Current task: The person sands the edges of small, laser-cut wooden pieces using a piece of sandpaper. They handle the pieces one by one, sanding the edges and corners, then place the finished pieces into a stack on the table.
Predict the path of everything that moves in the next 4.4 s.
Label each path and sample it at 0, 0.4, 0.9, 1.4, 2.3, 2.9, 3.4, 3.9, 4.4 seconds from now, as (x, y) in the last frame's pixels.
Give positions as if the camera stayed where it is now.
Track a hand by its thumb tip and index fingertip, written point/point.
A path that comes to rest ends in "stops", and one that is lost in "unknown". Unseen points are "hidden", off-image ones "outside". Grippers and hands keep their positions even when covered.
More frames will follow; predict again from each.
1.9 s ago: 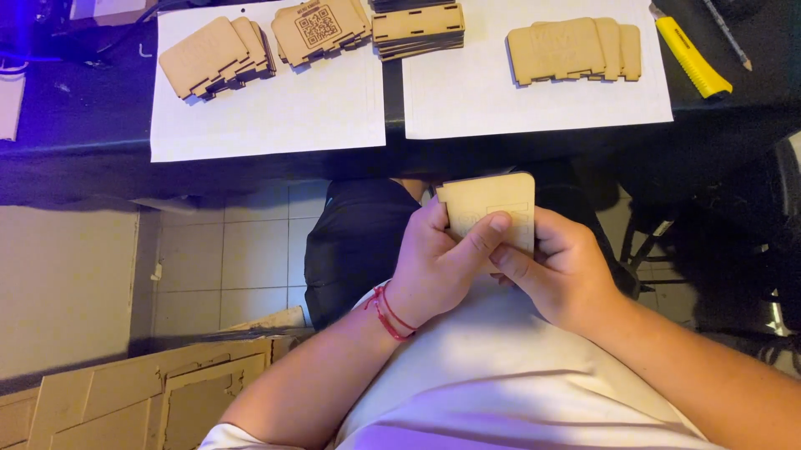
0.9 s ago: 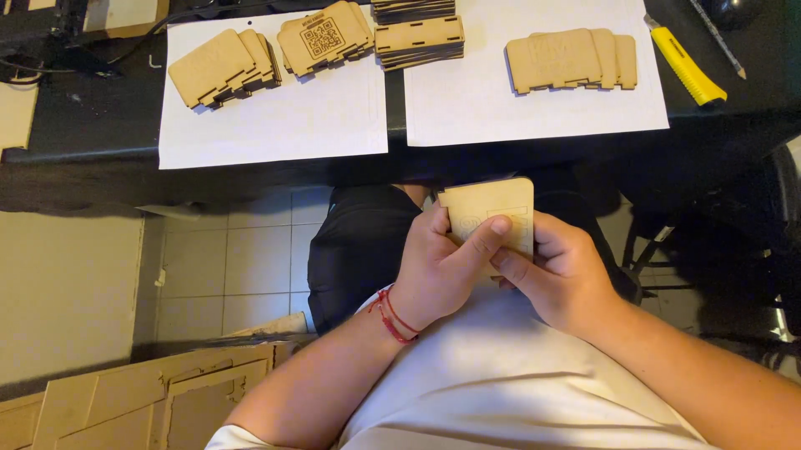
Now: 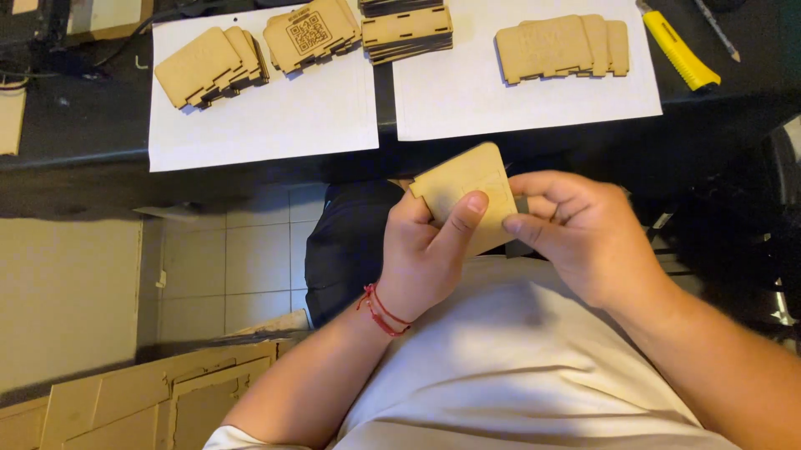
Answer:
engraved wooden plate with tabs: (466, 198) (457, 193) (475, 191) (498, 199) (484, 157) (509, 135) (498, 137) (368, 129) (175, 67)
dark gray sandpaper strip: (521, 205) (530, 188) (545, 160) (568, 119) (613, 125) (568, 173) (623, 120) (557, 196) (556, 199)
left hand: (477, 196)/(471, 207) (473, 194)/(478, 197) (487, 195)/(466, 222) (503, 212)/(481, 223) (449, 136)/(468, 107) (476, 132)/(488, 90) (467, 127)/(481, 182) (332, 107)/(361, 111) (173, 74)/(151, 69)
right hand: (513, 224)/(501, 191) (514, 188)/(503, 156) (524, 184)/(521, 152) (546, 198)/(495, 184) (542, 247)/(527, 222) (556, 226)/(566, 214) (636, 123)/(637, 93) (573, 181)/(562, 157) (569, 188)/(554, 176)

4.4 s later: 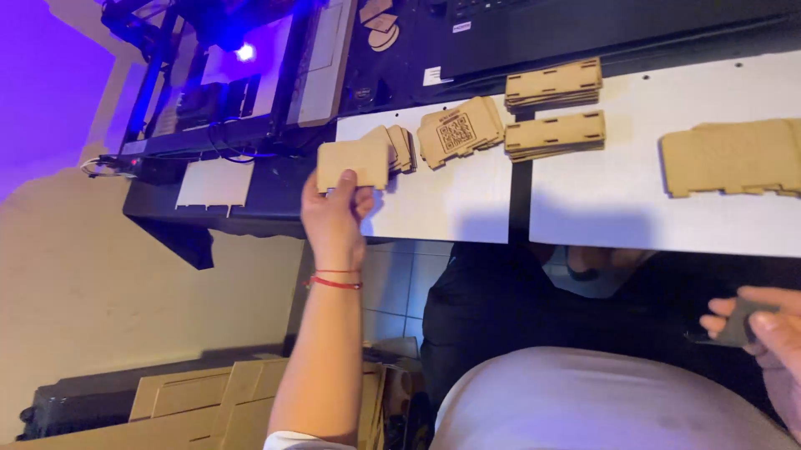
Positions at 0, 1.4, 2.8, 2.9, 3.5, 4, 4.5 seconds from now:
engraved wooden plate with tabs: (353, 164) (371, 158) stops
dark gray sandpaper strip: (740, 323) outside outside outside outside outside (726, 333)
engraved wooden plate with tabs: (738, 157) (784, 190) (735, 365) (730, 372) (752, 381) (692, 346) (697, 399)
left hand: (351, 173)/(337, 167) (715, 250)/(711, 158) (712, 387)/(730, 329) (719, 396)/(735, 341) (682, 391)/(713, 397) (657, 361)/(678, 344) (712, 404)/(652, 417)
right hand: (762, 315)/(740, 291) outside outside outside (710, 404)/(656, 364) outside (761, 334)/(739, 310)

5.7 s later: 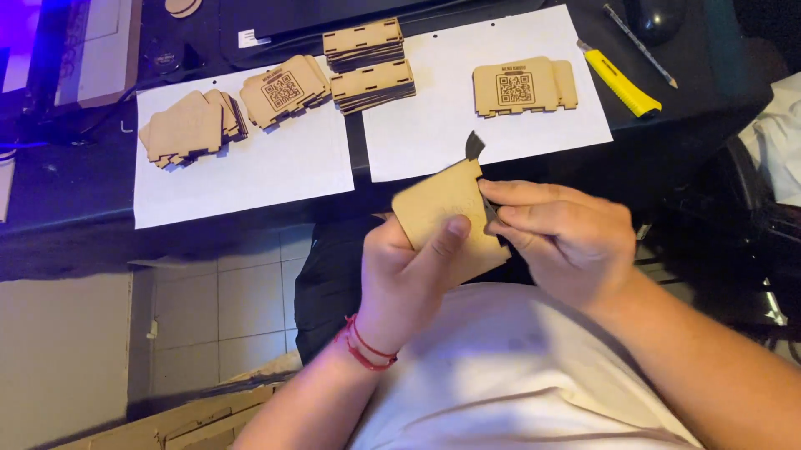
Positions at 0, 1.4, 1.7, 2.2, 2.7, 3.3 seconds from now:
dark gray sandpaper strip: (482, 181) hidden (483, 245) (493, 247) (565, 189) hidden
engraved wooden plate with tabs: (451, 225) (432, 209) (248, 152) (173, 114) (211, 84) (211, 84)
left hand: (459, 222)/(456, 235) (435, 216)/(441, 199) (244, 155)/(203, 124) (178, 84)/(174, 94) (464, 114)/(465, 77) (491, 133)/(494, 77)
right hand: (491, 227)/(503, 219) (457, 272)/(456, 276) (499, 249)/(511, 254) (515, 253)/(518, 248) (591, 163)/(584, 161) (592, 134)/(580, 128)

